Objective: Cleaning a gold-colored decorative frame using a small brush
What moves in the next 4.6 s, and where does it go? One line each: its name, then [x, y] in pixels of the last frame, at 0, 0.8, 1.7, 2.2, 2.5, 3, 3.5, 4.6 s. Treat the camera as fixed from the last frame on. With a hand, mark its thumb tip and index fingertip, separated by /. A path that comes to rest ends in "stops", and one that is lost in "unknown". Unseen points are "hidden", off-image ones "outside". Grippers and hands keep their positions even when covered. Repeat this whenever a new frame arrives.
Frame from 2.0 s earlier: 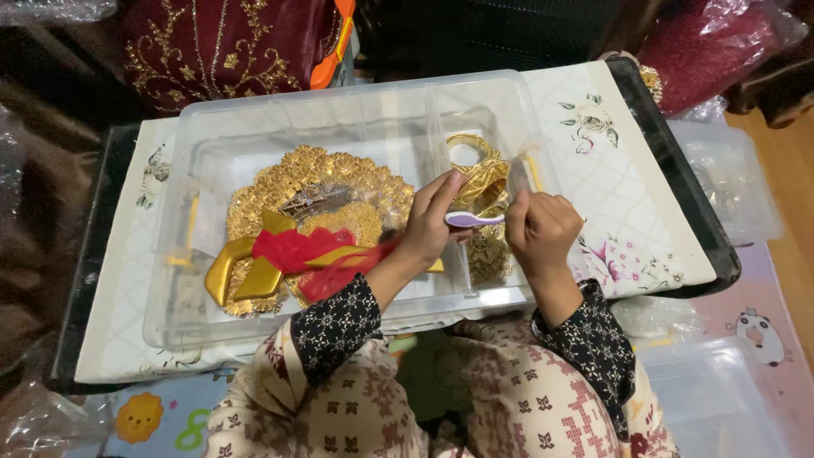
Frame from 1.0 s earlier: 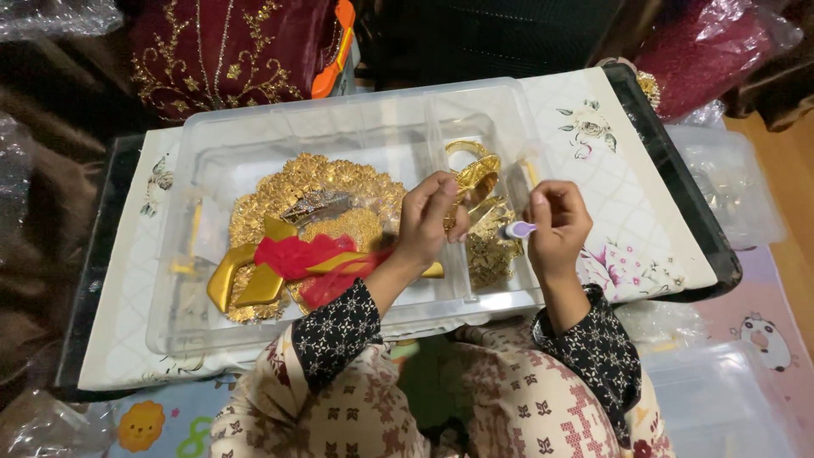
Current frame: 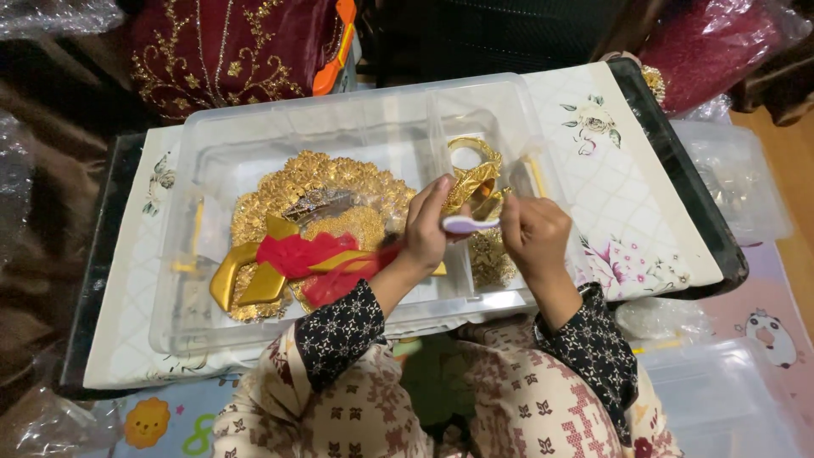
ornate gold ring-shaped frame: [474, 193] [477, 192] [472, 192] [483, 208] [482, 197] [475, 197] [477, 195] [494, 202]
small purple and white brush: [480, 225] [478, 225] [483, 241] [489, 231] [501, 220] [515, 188] [515, 194] [493, 233]
left hand: [439, 186]/[464, 181] [452, 184]/[466, 206] [449, 193]/[458, 218] [466, 212]/[487, 216] [454, 187]/[464, 217] [451, 185]/[463, 223] [455, 191]/[464, 223] [466, 214]/[485, 212]
right hand: [508, 193]/[510, 232] [517, 189]/[509, 234] [499, 202]/[505, 162] [507, 204]/[500, 182] [532, 186]/[530, 171] [549, 175]/[533, 208] [548, 180]/[531, 211] [512, 198]/[514, 177]

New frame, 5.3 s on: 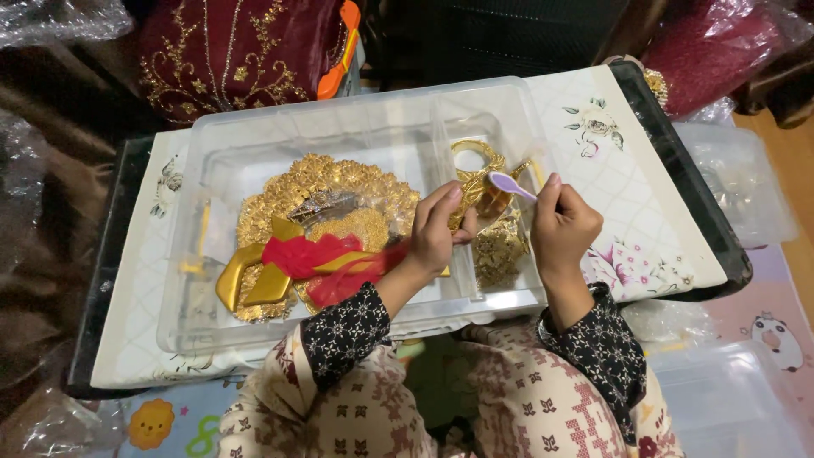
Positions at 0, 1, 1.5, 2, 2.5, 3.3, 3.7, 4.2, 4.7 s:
small purple and white brush: [520, 190] [497, 215] [520, 195] [504, 234] [496, 233] [481, 219] [486, 218] [505, 202] [489, 233]
left hand: [457, 187]/[471, 218] [440, 191]/[492, 207] [461, 193]/[482, 220] [460, 200]/[480, 220] [456, 193]/[480, 191] [436, 181]/[463, 188] [438, 184]/[468, 194] [450, 187]/[469, 198] [469, 210]/[485, 209]
right hand: [554, 175]/[545, 216] [537, 190]/[532, 226] [555, 182]/[539, 214] [516, 203]/[519, 166] [516, 195]/[533, 155] [519, 190]/[521, 221] [521, 186]/[520, 220] [543, 182]/[528, 211] [508, 198]/[505, 172]

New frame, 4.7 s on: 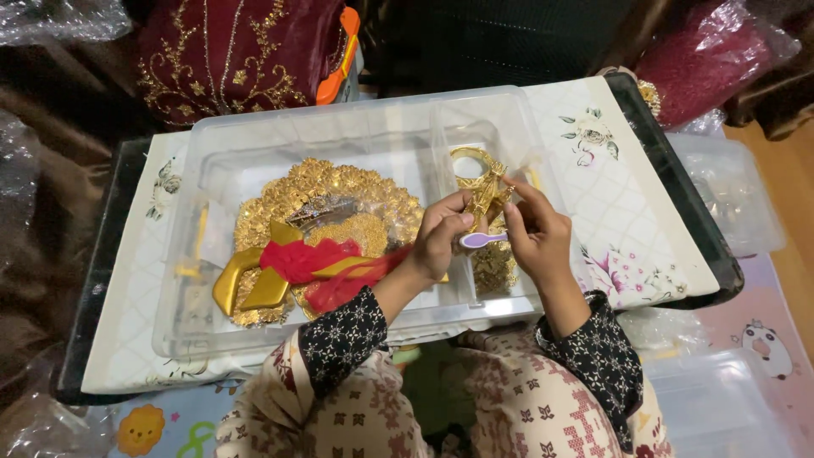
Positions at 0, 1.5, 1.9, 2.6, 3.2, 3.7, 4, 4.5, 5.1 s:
ornate gold ring-shaped frame: [486, 197] [475, 183] [480, 191] [480, 202] [496, 211] [499, 220] [499, 220] [493, 217] [490, 204]
small purple and white brush: [491, 238] [508, 200] [519, 211] [534, 191] [524, 222] [549, 217] [554, 211] [567, 206] [531, 210]
left hand: [472, 215]/[487, 214] [450, 184]/[477, 201] [458, 189]/[485, 208] [460, 206]/[462, 236] [477, 211]/[464, 253] [474, 211]/[457, 253] [474, 212]/[457, 253] [465, 212]/[462, 243] [477, 194]/[486, 217]
right hand: [511, 203]/[507, 177] [544, 178]/[535, 206] [562, 184]/[546, 207] [566, 176]/[545, 211] [553, 184]/[549, 220] [572, 172]/[587, 214] [577, 168]/[598, 211] [596, 170]/[596, 210] [536, 180]/[518, 177]

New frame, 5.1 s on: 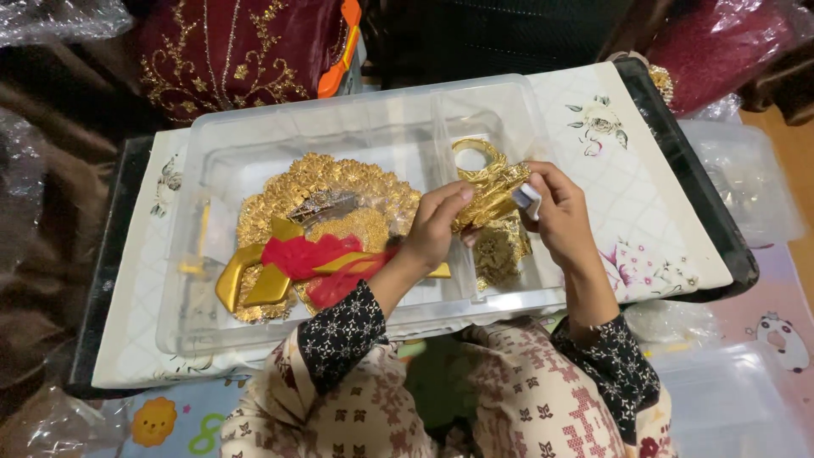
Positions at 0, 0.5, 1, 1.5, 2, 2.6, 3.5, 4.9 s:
ornate gold ring-shaped frame: [490, 198] [484, 211] [486, 216] [488, 218] [486, 220] [481, 221] [477, 189] [488, 195]
small purple and white brush: [532, 204] [613, 192] [561, 193] [522, 212] [515, 216] [531, 198] [500, 201] [536, 190]
left hand: [476, 188]/[485, 212] [459, 188]/[463, 213] [467, 200]/[457, 228] [475, 198]/[471, 228] [474, 201]/[466, 230] [461, 199]/[466, 224] [466, 187]/[469, 222] [496, 220]/[492, 207]
right hand: [537, 173]/[519, 170] [626, 160]/[575, 188] [591, 136]/[598, 171] [537, 159]/[570, 197] [526, 163]/[550, 208] [550, 154]/[540, 202] [539, 169]/[534, 223] [576, 169]/[549, 209]

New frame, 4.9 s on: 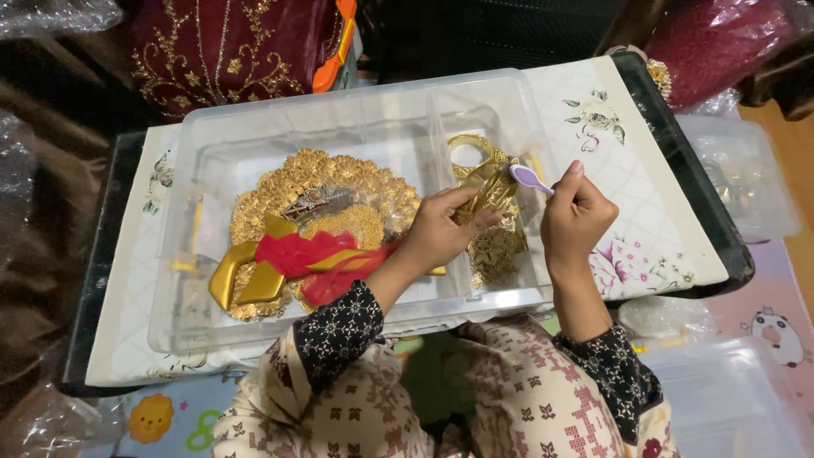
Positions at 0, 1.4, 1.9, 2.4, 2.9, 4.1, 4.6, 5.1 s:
ornate gold ring-shaped frame: [490, 190] [481, 187] [455, 170] [463, 170] [496, 162] [477, 144] [501, 156] [477, 139]
small purple and white brush: [538, 184] [540, 194] [530, 180] [539, 181] [538, 228] [563, 210] [518, 188] [526, 186]
left hand: [497, 216]/[494, 202] [502, 225]/[489, 193] [488, 212]/[476, 190] [493, 216]/[484, 191] [456, 189]/[490, 189] [439, 163]/[444, 146] [460, 173]/[457, 136] [435, 162]/[446, 145]
right hand: [579, 164]/[551, 204] [582, 165]/[555, 206] [581, 160]/[566, 205] [581, 162]/[559, 201] [539, 177]/[530, 161] [591, 184]/[536, 198] [546, 172]/[538, 219] [561, 166]/[545, 206]

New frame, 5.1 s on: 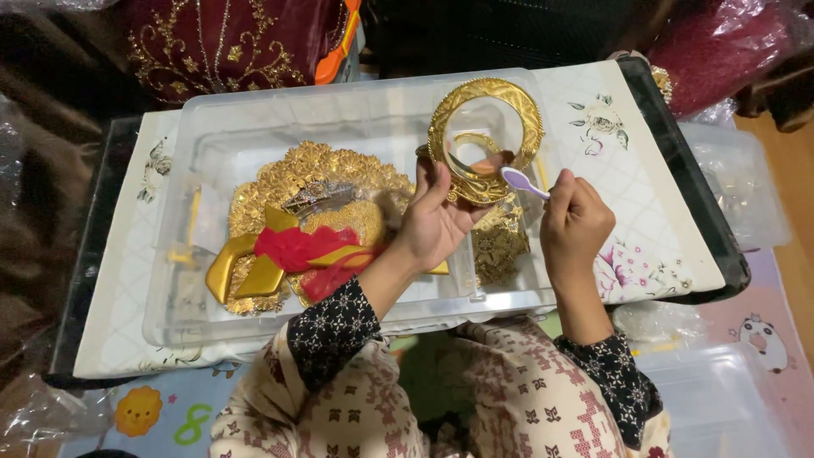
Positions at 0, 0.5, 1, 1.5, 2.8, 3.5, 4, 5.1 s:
ornate gold ring-shaped frame: [485, 139] [483, 146] [477, 153] [488, 168] [470, 150] [484, 155] [489, 157] [505, 177]
small purple and white brush: [532, 188] [540, 184] [560, 173] [542, 210] [565, 215] [542, 204] [562, 191] [570, 223]
left hand: [442, 161]/[453, 145] [439, 160]/[450, 156] [429, 153]/[453, 153] [439, 160]/[440, 137] [476, 186]/[466, 165] [481, 193]/[470, 175] [485, 193]/[476, 174] [488, 198]/[513, 214]
right hand: [568, 169]/[550, 209] [585, 166]/[566, 209] [600, 164]/[570, 200] [532, 185]/[513, 178] [609, 179]/[571, 212] [578, 177]/[554, 215] [599, 173]/[564, 210] [557, 190]/[532, 192]

